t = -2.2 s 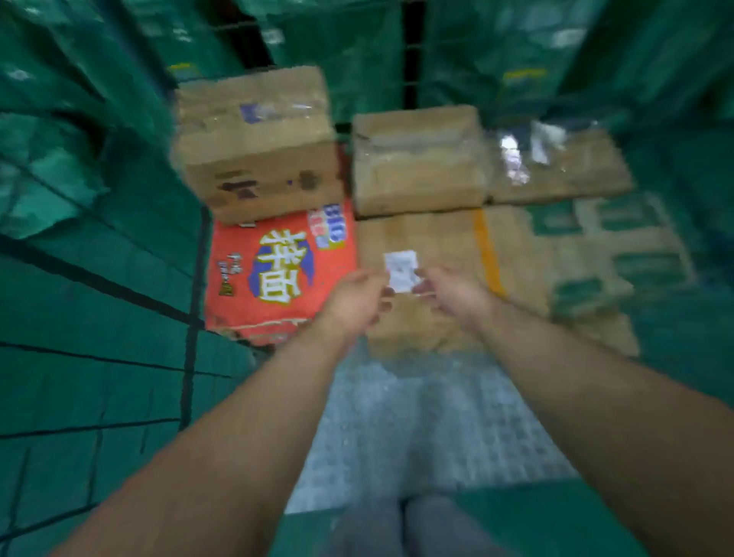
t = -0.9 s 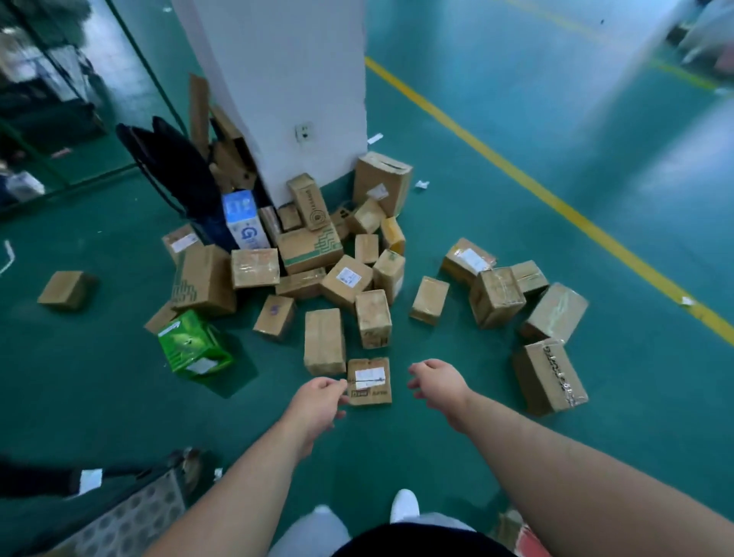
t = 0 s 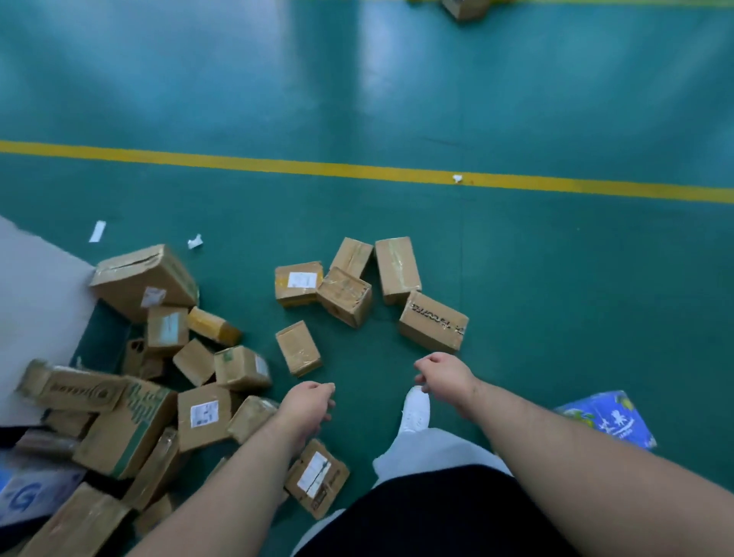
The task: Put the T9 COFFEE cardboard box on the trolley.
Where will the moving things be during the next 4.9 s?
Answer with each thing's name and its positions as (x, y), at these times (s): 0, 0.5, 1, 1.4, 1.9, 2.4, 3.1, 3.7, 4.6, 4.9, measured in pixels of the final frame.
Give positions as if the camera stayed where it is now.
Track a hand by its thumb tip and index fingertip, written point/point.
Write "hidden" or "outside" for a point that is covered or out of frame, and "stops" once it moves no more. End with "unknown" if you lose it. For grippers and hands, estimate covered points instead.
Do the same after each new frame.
brown T9 COFFEE cardboard box: (434, 322) (434, 322) (434, 322) (434, 322) (432, 320) (440, 314) (645, 273) outside hidden hidden
left hand: (329, 383)/(334, 395) (385, 256)/(389, 264) (393, 241)/(393, 248) (410, 280)/(405, 287) (416, 313)/(406, 309) (427, 291)/(417, 291) (639, 199)/(655, 196) outside unknown
right hand: (423, 362)/(417, 370) (479, 270)/(471, 281) (471, 290)/(465, 300) (450, 320)/(446, 323) (455, 340)/(465, 340) (486, 319)/(474, 327) outside/(730, 309) outside unknown

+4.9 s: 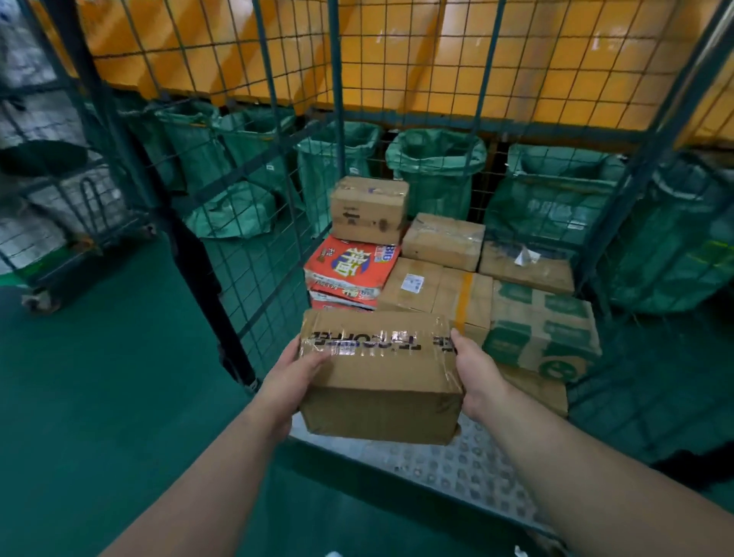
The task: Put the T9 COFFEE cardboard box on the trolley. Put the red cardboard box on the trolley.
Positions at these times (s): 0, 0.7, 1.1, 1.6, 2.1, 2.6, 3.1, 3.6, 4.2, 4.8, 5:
brown T9 COFFEE cardboard box: (381, 373) (382, 325) (366, 299) (360, 270) (352, 266) (353, 258) (341, 262) (332, 252) (338, 254) (338, 254) hidden
left hand: (328, 349)/(320, 332) (347, 276)/(339, 280) (348, 265)/(335, 270) (339, 239)/(329, 242) (328, 231)/(324, 236) (329, 226)/(317, 230) (332, 229)/(321, 246) (322, 227)/(329, 241) (330, 294)/(337, 306) (259, 403)/(268, 409) (206, 489)/(220, 492)
right hand: (454, 326)/(446, 337) (441, 292)/(432, 307) (417, 262)/(415, 278) (401, 244)/(405, 250) (380, 241)/(378, 242) (373, 237)/(369, 242) (350, 236)/(353, 240) (336, 232)/(339, 235) (351, 302)/(347, 308) (281, 385)/(286, 398) (244, 437)/(257, 445)

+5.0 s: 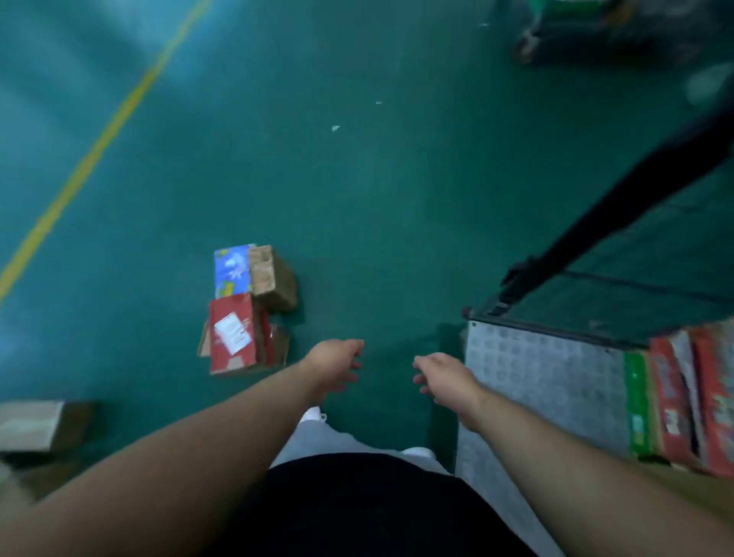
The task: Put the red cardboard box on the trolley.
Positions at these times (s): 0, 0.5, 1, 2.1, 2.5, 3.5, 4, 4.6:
red cardboard box with white label: (237, 334) (237, 334) (237, 334) (243, 336) (244, 329) (224, 242) (382, 282) (567, 451)
left hand: (362, 343)/(363, 357) (164, 337)/(179, 347) (140, 352)/(157, 360) (222, 355)/(230, 366) (202, 349)/(214, 362) (97, 205)/(110, 213) (280, 273)/(295, 275) (533, 523)/(519, 532)
right hand: (419, 359)/(416, 374) (219, 326)/(228, 337) (200, 310)/(210, 320) (225, 301)/(230, 300) (211, 286)/(219, 288) (183, 188)/(219, 196) (312, 296)/(321, 305) outside

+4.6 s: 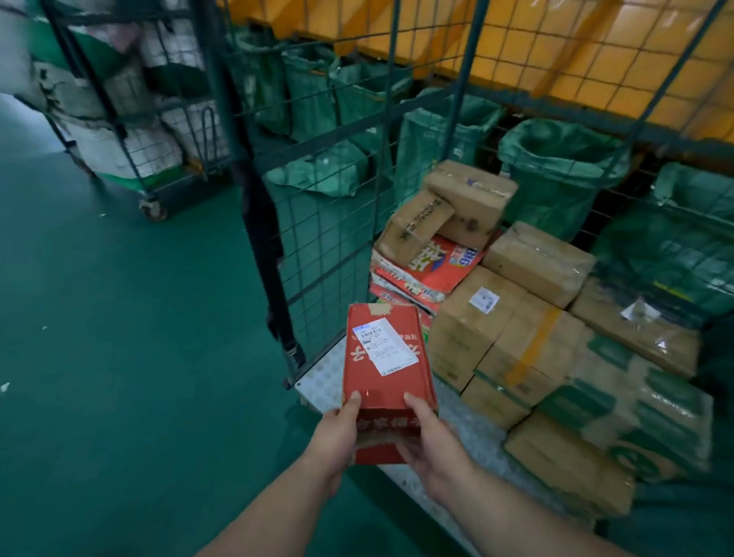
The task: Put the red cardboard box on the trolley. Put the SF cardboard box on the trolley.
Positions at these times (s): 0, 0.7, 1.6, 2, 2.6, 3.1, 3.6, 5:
red cardboard box with white label: (388, 370) (454, 291) (450, 228) (451, 235) (445, 242) stops
left hand: (359, 391)/(369, 407) (429, 298)/(430, 318) (428, 228)/(427, 238) (417, 230)/(420, 241) (385, 316)/(388, 324) (277, 393)/(284, 397) outside outside
right hand: (400, 399)/(406, 408) (455, 313)/(453, 317) (448, 235)/(446, 251) (453, 244)/(452, 261) (398, 325)/(387, 328) (316, 368)/(317, 382) outside outside

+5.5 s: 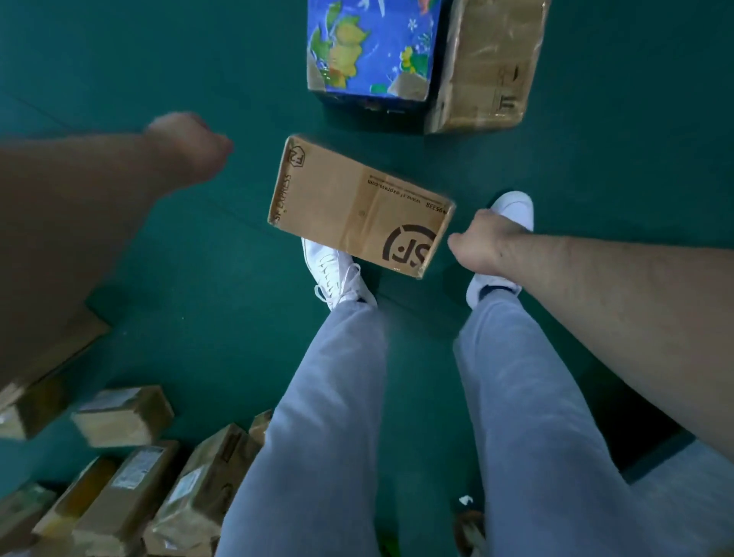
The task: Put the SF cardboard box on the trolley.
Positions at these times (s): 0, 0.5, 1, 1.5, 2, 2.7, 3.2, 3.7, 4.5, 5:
brown SF cardboard box: (360, 207) (366, 222) (500, 297) hidden hidden outside outside outside outside outside
left hand: (224, 145)/(213, 162) (303, 208)/(276, 207) (255, 313)/(194, 276) unknown
right hand: (449, 234)/(470, 245) (437, 247)/(443, 243) outside unknown

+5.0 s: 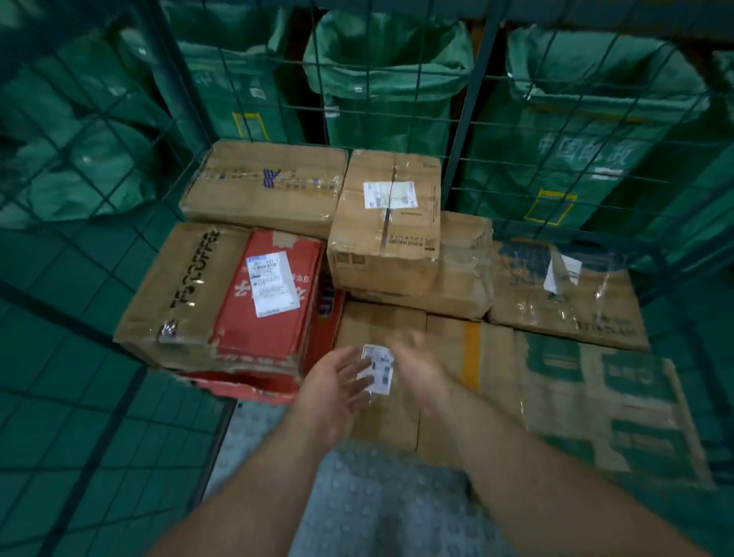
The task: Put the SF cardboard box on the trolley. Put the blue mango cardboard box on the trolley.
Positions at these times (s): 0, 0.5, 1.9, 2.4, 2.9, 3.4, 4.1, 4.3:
left hand: (356, 352)/(371, 356) outside unknown
right hand: (389, 340)/(402, 335) outside unknown

